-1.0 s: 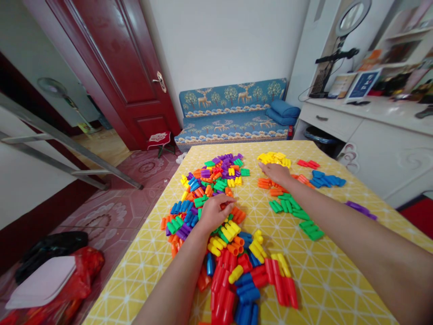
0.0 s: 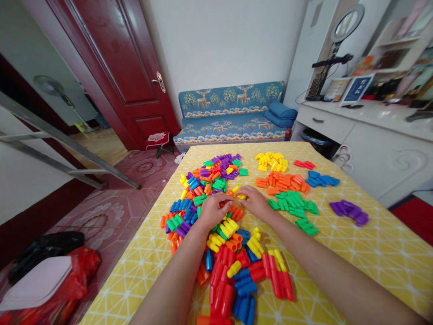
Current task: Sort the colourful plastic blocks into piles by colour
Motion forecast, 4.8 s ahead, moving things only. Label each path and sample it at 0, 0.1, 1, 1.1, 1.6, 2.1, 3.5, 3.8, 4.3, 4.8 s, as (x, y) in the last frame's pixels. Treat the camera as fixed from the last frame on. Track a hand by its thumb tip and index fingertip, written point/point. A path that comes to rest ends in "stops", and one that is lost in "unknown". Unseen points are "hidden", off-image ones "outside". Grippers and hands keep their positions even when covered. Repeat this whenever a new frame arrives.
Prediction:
yellow plastic block: (239, 193) (242, 196) (240, 199) (240, 201) (237, 204) (244, 203) (238, 203) (238, 202) (247, 183) hidden
right hand: (239, 200)/(235, 196) (240, 201)/(239, 199) (243, 198)/(237, 197) (243, 198)/(237, 197) (236, 204)/(233, 201) (240, 202)/(237, 198) (243, 199)/(238, 196) (239, 202)/(236, 196) (248, 181)/(248, 179) (262, 162)/(262, 157)

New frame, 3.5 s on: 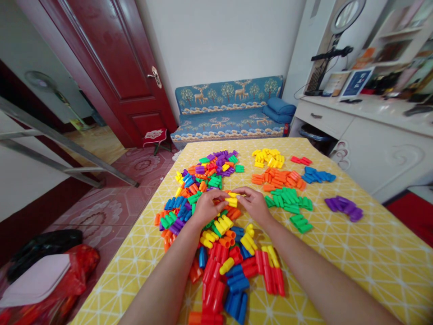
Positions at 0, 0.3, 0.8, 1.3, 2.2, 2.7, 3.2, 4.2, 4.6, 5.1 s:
yellow plastic block: (232, 200) (232, 199) (242, 180) hidden hidden hidden hidden hidden hidden hidden
green plastic block: (239, 169) (239, 169) (239, 169) (239, 169) (233, 179) (231, 183) (287, 185) hidden hidden hidden
right hand: (237, 196)/(233, 193) (233, 199)/(231, 193) (243, 177)/(243, 176) (258, 158)/(259, 154) (243, 184)/(240, 183) (233, 187)/(229, 182) (284, 188)/(286, 181) (280, 190)/(279, 195) (273, 189)/(270, 189) (245, 194)/(241, 189)

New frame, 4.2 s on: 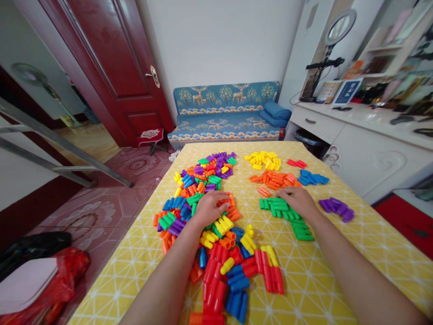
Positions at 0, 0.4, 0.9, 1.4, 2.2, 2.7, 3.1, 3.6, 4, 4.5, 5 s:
green plastic block: hidden hidden hidden hidden hidden (218, 180) (237, 191) (239, 194) (253, 186) (259, 209) hidden
left hand: (229, 204)/(232, 199) (229, 204)/(232, 200) (228, 203)/(232, 200) (208, 175)/(221, 180) (227, 190)/(223, 180) (218, 184)/(223, 181) (233, 195)/(235, 187) (235, 197)/(237, 191) (230, 195)/(233, 190) (228, 193)/(229, 187) (230, 193)/(230, 187)
right hand: (277, 192)/(276, 197) (270, 190)/(267, 190) (244, 196)/(240, 191) (238, 198)/(233, 198) (238, 198)/(233, 198) (238, 198)/(234, 197) (236, 196)/(235, 188) (239, 197)/(239, 190) (254, 186)/(251, 182) (254, 203)/(250, 203) (237, 201)/(232, 187)

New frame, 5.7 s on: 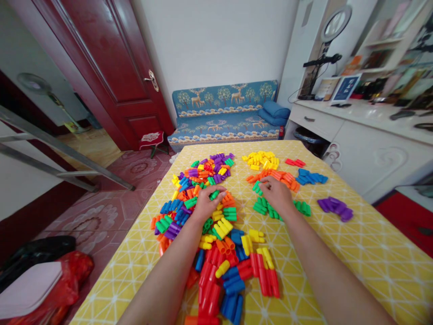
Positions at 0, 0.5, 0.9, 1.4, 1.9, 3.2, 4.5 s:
green plastic block: (214, 195) (218, 195) (221, 199) (229, 199) (274, 199) hidden hidden
orange plastic block: hidden hidden hidden hidden hidden (229, 204) (267, 183)
left hand: (225, 193)/(226, 190) (219, 200)/(229, 186) (220, 206)/(229, 182) (225, 205)/(235, 187) (233, 204)/(238, 201) (219, 194)/(221, 194) (224, 199)/(227, 195)
right hand: (260, 184)/(260, 182) (264, 188)/(264, 188) (228, 206)/(220, 192) (234, 202)/(231, 196) (271, 190)/(276, 192) (230, 213)/(226, 197) (264, 177)/(268, 176)

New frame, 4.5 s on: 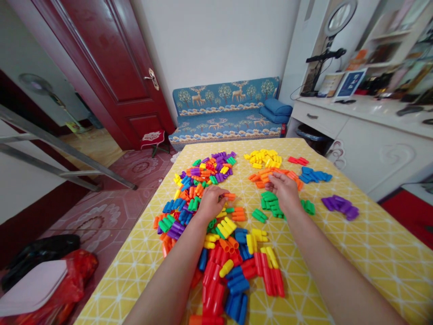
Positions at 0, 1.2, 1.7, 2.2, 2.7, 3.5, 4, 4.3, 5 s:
orange plastic block: (270, 182) (296, 163) (272, 171) (268, 175) (265, 180) hidden hidden hidden hidden
orange plastic block: (229, 196) (229, 196) (229, 196) (229, 196) (229, 196) (228, 200) (269, 173) hidden hidden
orange plastic block: (239, 214) (239, 214) (239, 214) (239, 214) (239, 214) (239, 214) (239, 214) (239, 214) (243, 203)
single green plastic peg: (230, 210) (230, 210) (230, 210) (230, 210) (230, 210) (230, 210) (230, 210) (230, 210) (233, 200)
left hand: (227, 198)/(230, 194) (226, 198)/(229, 194) (226, 198)/(230, 195) (226, 198)/(229, 194) (226, 198)/(229, 194) (225, 195)/(228, 191) (225, 195)/(228, 192) (225, 195)/(228, 193) (234, 204)/(234, 197)
right hand: (267, 176)/(271, 175) (298, 163)/(300, 160) (275, 170)/(275, 167) (271, 173)/(269, 171) (270, 177)/(266, 177) (230, 203)/(228, 197) (271, 173)/(271, 171) (259, 186)/(256, 183) (243, 200)/(239, 200)

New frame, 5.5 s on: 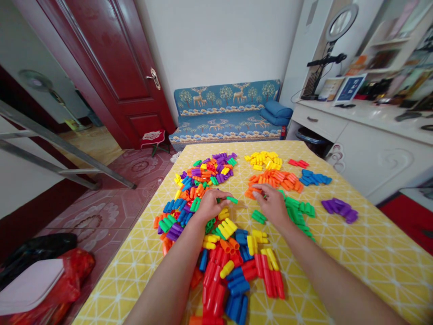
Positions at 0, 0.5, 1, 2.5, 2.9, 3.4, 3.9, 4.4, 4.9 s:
orange plastic block: (254, 192) (271, 175) hidden hidden hidden hidden hidden hidden hidden
single green plastic peg: (232, 200) (255, 191) stops
red and yellow joined blocks: (270, 273) (270, 273) (270, 273) (236, 224) (237, 219) stops
left hand: (231, 201)/(234, 198) (221, 202)/(233, 199) (221, 201)/(231, 199) (226, 190)/(230, 187) (232, 197)/(231, 188) (225, 199)/(230, 193) (231, 201)/(232, 194) (227, 194)/(229, 191) (230, 194)/(232, 194)
right hand: (255, 190)/(252, 187) (275, 173)/(271, 171) (269, 272)/(263, 234) (227, 212)/(230, 194) (234, 203)/(232, 191) (235, 204)/(232, 194) (232, 204)/(230, 193) (231, 202)/(229, 193) (236, 196)/(235, 195)

